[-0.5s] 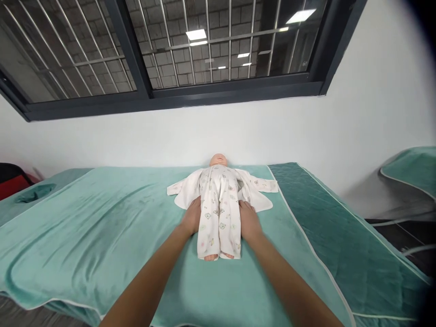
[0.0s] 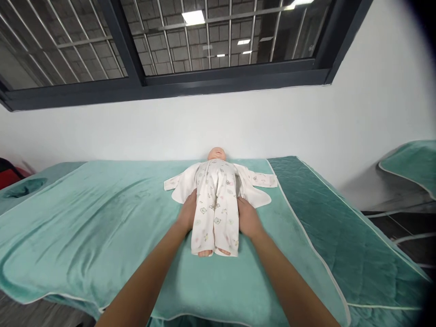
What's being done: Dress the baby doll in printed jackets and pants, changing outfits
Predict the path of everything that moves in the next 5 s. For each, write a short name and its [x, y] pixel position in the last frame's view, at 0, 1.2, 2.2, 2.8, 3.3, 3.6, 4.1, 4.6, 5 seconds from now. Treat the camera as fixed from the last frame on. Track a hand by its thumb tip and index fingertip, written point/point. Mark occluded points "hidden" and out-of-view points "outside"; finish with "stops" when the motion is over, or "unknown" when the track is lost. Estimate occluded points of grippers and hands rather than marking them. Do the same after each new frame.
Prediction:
white printed baby jacket: [219, 182] [218, 185] [209, 185] [211, 183] [211, 175] [214, 180] stops
left hand: [206, 202]/[204, 189] [185, 197]/[185, 193] [178, 199]/[178, 193] [179, 190]/[179, 192] [221, 187]/[226, 189] [199, 163]/[200, 162] [209, 158]/[213, 156] [211, 162]/[212, 163] [214, 158]/[215, 159]
right hand: [232, 208]/[228, 208] [261, 193]/[267, 192] [233, 184]/[235, 177] [220, 164]/[220, 162] [217, 165]/[217, 162] [224, 163]/[223, 165] [220, 164]/[218, 163] [219, 164]/[218, 162] [218, 161]/[216, 158]

